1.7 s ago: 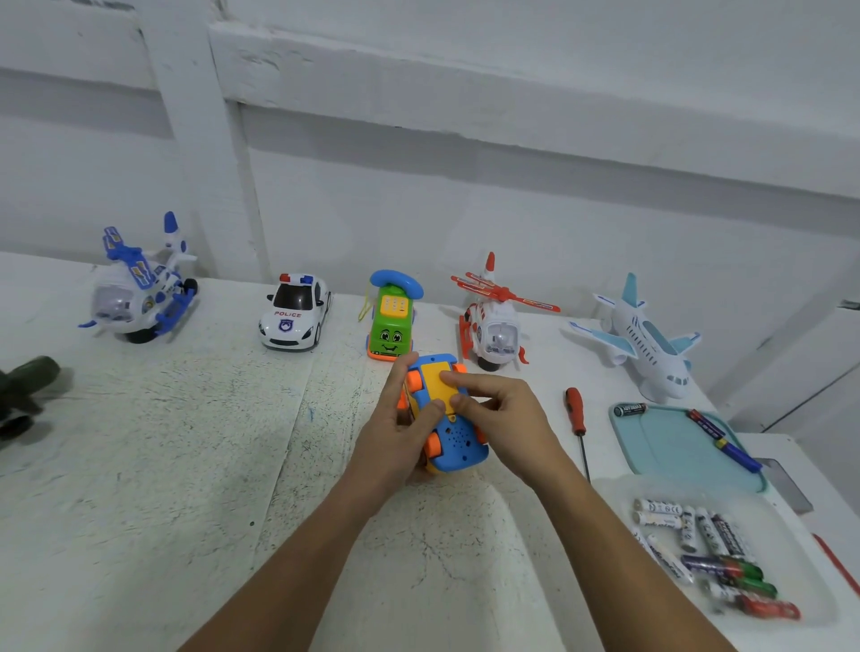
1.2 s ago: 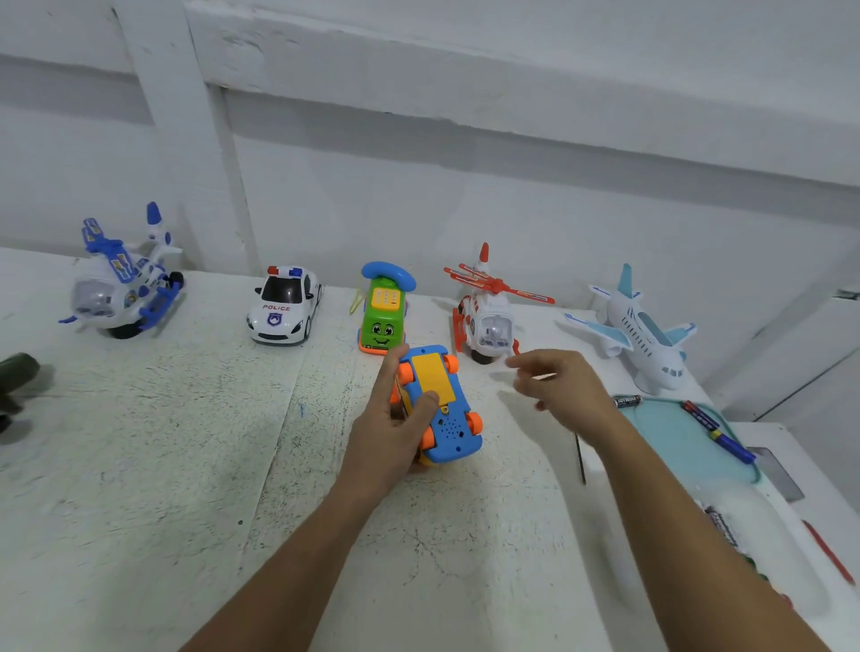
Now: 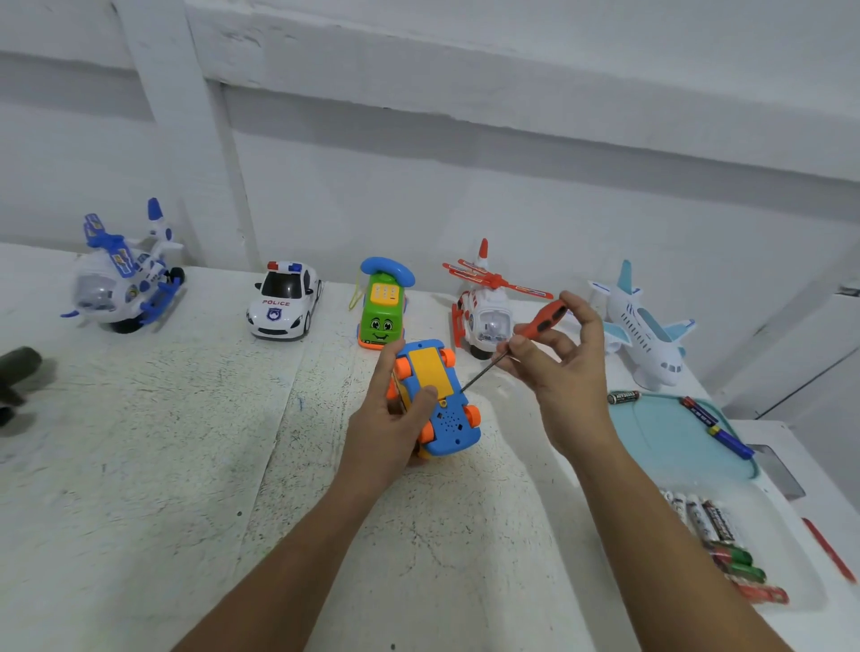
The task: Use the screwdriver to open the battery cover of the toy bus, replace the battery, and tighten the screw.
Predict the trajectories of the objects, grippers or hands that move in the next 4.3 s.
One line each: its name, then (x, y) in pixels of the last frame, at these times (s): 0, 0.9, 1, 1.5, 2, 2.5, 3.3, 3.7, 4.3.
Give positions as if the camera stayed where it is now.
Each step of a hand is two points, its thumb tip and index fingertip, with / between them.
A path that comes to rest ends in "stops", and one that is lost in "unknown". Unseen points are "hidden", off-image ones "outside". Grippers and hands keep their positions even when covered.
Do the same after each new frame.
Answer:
red-handled screwdriver: (520, 340) (488, 349) (479, 350) (480, 353) (477, 357) (488, 356) (529, 350) (494, 444) (494, 442)
left hand: (431, 386)/(400, 337) (432, 386)/(400, 336) (432, 386)/(398, 336) (430, 386)/(397, 339) (432, 385)/(399, 337) (433, 386)/(400, 337) (430, 388)/(405, 338) (416, 396)/(392, 345) (414, 389)/(389, 338)
right hand: (513, 340)/(553, 295) (483, 349)/(525, 289) (491, 346)/(507, 290) (496, 340)/(491, 290) (482, 344)/(490, 295) (478, 347)/(492, 299) (521, 328)/(549, 292) (470, 430)/(476, 386) (463, 396)/(456, 393)

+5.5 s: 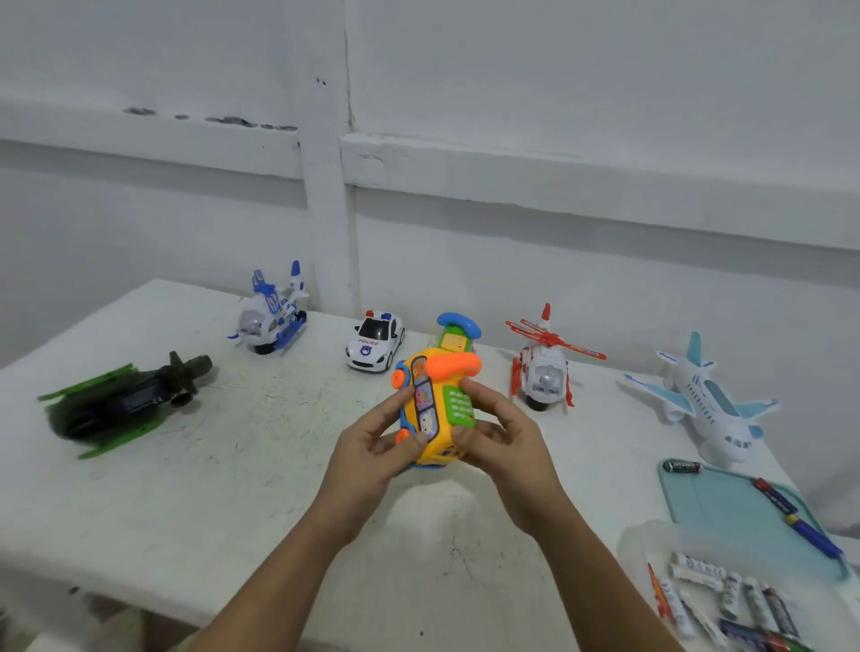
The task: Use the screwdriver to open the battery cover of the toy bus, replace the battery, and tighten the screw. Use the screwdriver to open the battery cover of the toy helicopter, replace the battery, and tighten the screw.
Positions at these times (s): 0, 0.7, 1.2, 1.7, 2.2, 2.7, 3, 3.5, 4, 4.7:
yellow and blue toy phone bus: (437, 406) (229, 292) (186, 295) (194, 306) stops
green and black toy helicopter: (121, 403) (121, 403) (121, 403) (121, 403) (121, 403) (121, 403) (129, 403) (155, 397) (331, 437) (470, 497)
left hand: (425, 436)/(417, 387) (194, 316)/(205, 273) (155, 302)/(172, 281) (164, 309)/(177, 289) (162, 316)/(168, 304) (125, 342)/(145, 330) (113, 396)/(149, 361) (140, 386)/(168, 348) (311, 474)/(337, 382) (483, 567)/(456, 431)
right hand: (448, 434)/(457, 386) (206, 299)/(224, 257) (163, 298)/(182, 270) (169, 310)/(195, 283) (157, 311)/(184, 281) (177, 339)/(193, 332) (181, 381)/(189, 365) (180, 384)/(197, 346) (355, 397)/(367, 362) (486, 453)/(491, 411)

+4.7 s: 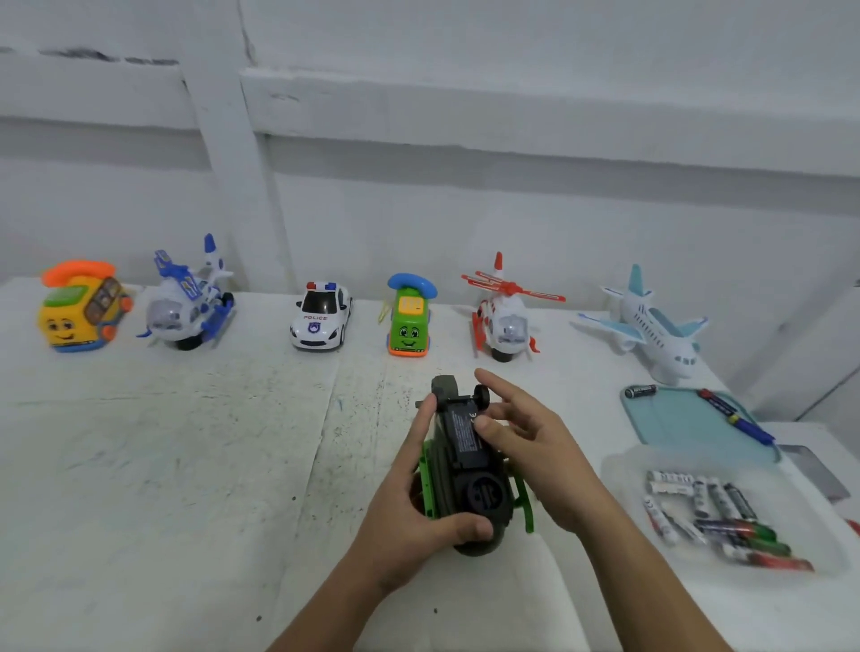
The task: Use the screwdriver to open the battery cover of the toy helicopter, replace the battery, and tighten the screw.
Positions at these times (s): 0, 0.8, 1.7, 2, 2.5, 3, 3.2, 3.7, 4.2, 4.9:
red-handled screwdriver: (516, 424) (521, 431) (557, 382) (562, 385) (548, 402) (532, 406) (532, 396) (528, 396) (536, 393) (545, 390)
green and black toy helicopter: (465, 464) (471, 477) (474, 486) stops
left hand: (492, 531)/(441, 399) (501, 561)/(449, 417) (516, 582)/(451, 428) (513, 578)/(449, 428) (510, 578)/(449, 430) (508, 578)/(451, 430) (509, 580)/(452, 431) (508, 579)/(451, 430) (516, 585)/(451, 430) (509, 580)/(451, 431)
right hand: (475, 415)/(473, 370) (517, 432)/(510, 380) (547, 391)/(614, 340) (552, 395)/(626, 347) (533, 405)/(592, 358) (556, 384)/(546, 356) (569, 379)/(552, 328) (568, 374)/(544, 329) (518, 405)/(553, 328) (522, 398)/(576, 338)

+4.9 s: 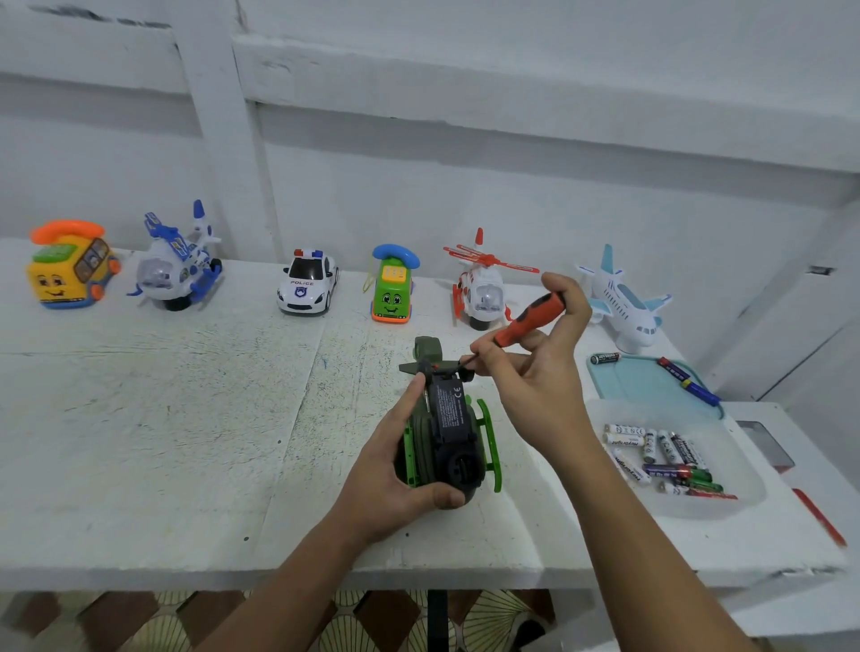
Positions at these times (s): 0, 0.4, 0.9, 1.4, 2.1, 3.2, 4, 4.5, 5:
red-handled screwdriver: (508, 335) (515, 328) (570, 348) (545, 358) (677, 312) (810, 389) (838, 415) (809, 414) (834, 417)
green and black toy helicopter: (445, 426) (448, 429) (443, 425) (452, 424) (582, 362) (676, 385) (677, 379) (663, 376) (670, 383)
gold battery: hidden hidden (445, 412) (460, 409) (564, 353) (661, 398) (739, 462) stops
silver battery: hidden hidden (455, 408) (468, 406) (590, 347) (675, 368) (670, 360) (662, 362) (671, 369)
left hand: (470, 498)/(424, 372) (476, 501)/(430, 376) (470, 502)/(425, 375) (475, 500)/(441, 366) (596, 434)/(574, 304) (685, 449)/(688, 331) (700, 443)/(673, 334) (690, 436)/(661, 330) (693, 443)/(669, 338)
right hand: (487, 340)/(532, 279) (496, 340)/(530, 263) (548, 360)/(589, 288) (516, 353)/(591, 312) (646, 308)/(732, 266) (807, 371)/(849, 346) (833, 402)/outside (830, 403)/outside (858, 406)/outside

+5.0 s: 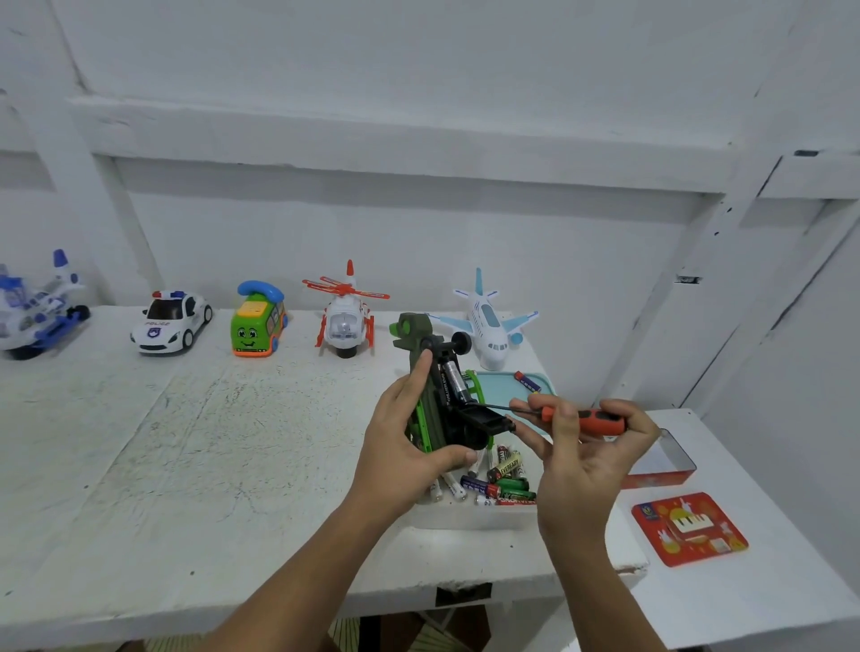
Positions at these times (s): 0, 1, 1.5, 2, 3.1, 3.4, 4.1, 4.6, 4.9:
red-handled screwdriver: (551, 415) (554, 437) (548, 433) (595, 449) (522, 316) (524, 322) (516, 354) (532, 352) (469, 332)
green and black toy helicopter: (439, 395) (444, 392) (441, 393) (455, 405) (448, 398) (447, 399) (452, 397) (433, 376) (379, 356)
silver battery: (457, 382) (460, 380) (459, 379) (513, 438) (521, 460) stops
black battery with white lettering: hidden hidden hidden hidden (451, 384) (455, 382) (495, 418) (496, 456) (496, 456)
left hand: (472, 453)/(427, 352) (475, 457)/(437, 355) (477, 456)/(435, 358) (481, 469)/(459, 368) (467, 463)/(435, 351) (467, 460)/(437, 352) (472, 461)/(450, 351) (453, 439)/(423, 334) (400, 416)/(363, 313)
right hand: (568, 402)/(599, 398) (571, 422)/(599, 424) (565, 420)/(589, 421) (608, 431)/(646, 428) (516, 301)/(537, 276) (527, 299)/(540, 269) (512, 331)/(526, 308) (539, 326)/(559, 314) (486, 309)/(502, 296)

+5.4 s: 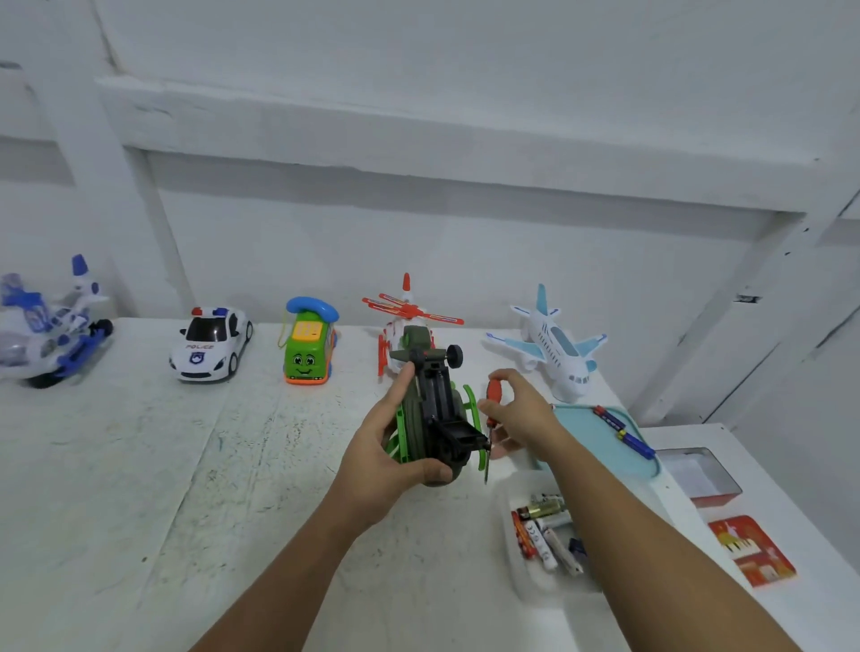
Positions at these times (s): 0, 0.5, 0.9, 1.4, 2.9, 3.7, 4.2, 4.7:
red-handled screwdriver: (492, 414) (494, 423) (508, 430) (508, 430) (508, 430) (508, 430) hidden hidden
green and black toy helicopter: (434, 413) (446, 412) (461, 416) (466, 418) (485, 410) (512, 393) (534, 390) (537, 395)
black battery with white lettering: (561, 422) (548, 414) (540, 409) (529, 373) (495, 390) (523, 378) (549, 377) (548, 380)
blue and yellow battery: (637, 445) (637, 445) (637, 445) (637, 445) (637, 445) (637, 445) (637, 445) (617, 421)
left hand: (446, 478)/(418, 366) (459, 476)/(427, 370) (477, 478)/(442, 375) (482, 481)/(445, 376) (501, 475)/(466, 368) (529, 457)/(498, 354) (556, 453)/(523, 357) (557, 459)/(521, 362)
right hand: (481, 402)/(487, 377) (486, 413)/(488, 383) (548, 405)/(526, 397) (520, 387)/(517, 363) (484, 387)/(476, 370) (513, 384)/(502, 358) (631, 434)/(613, 414) (620, 428)/(611, 408)

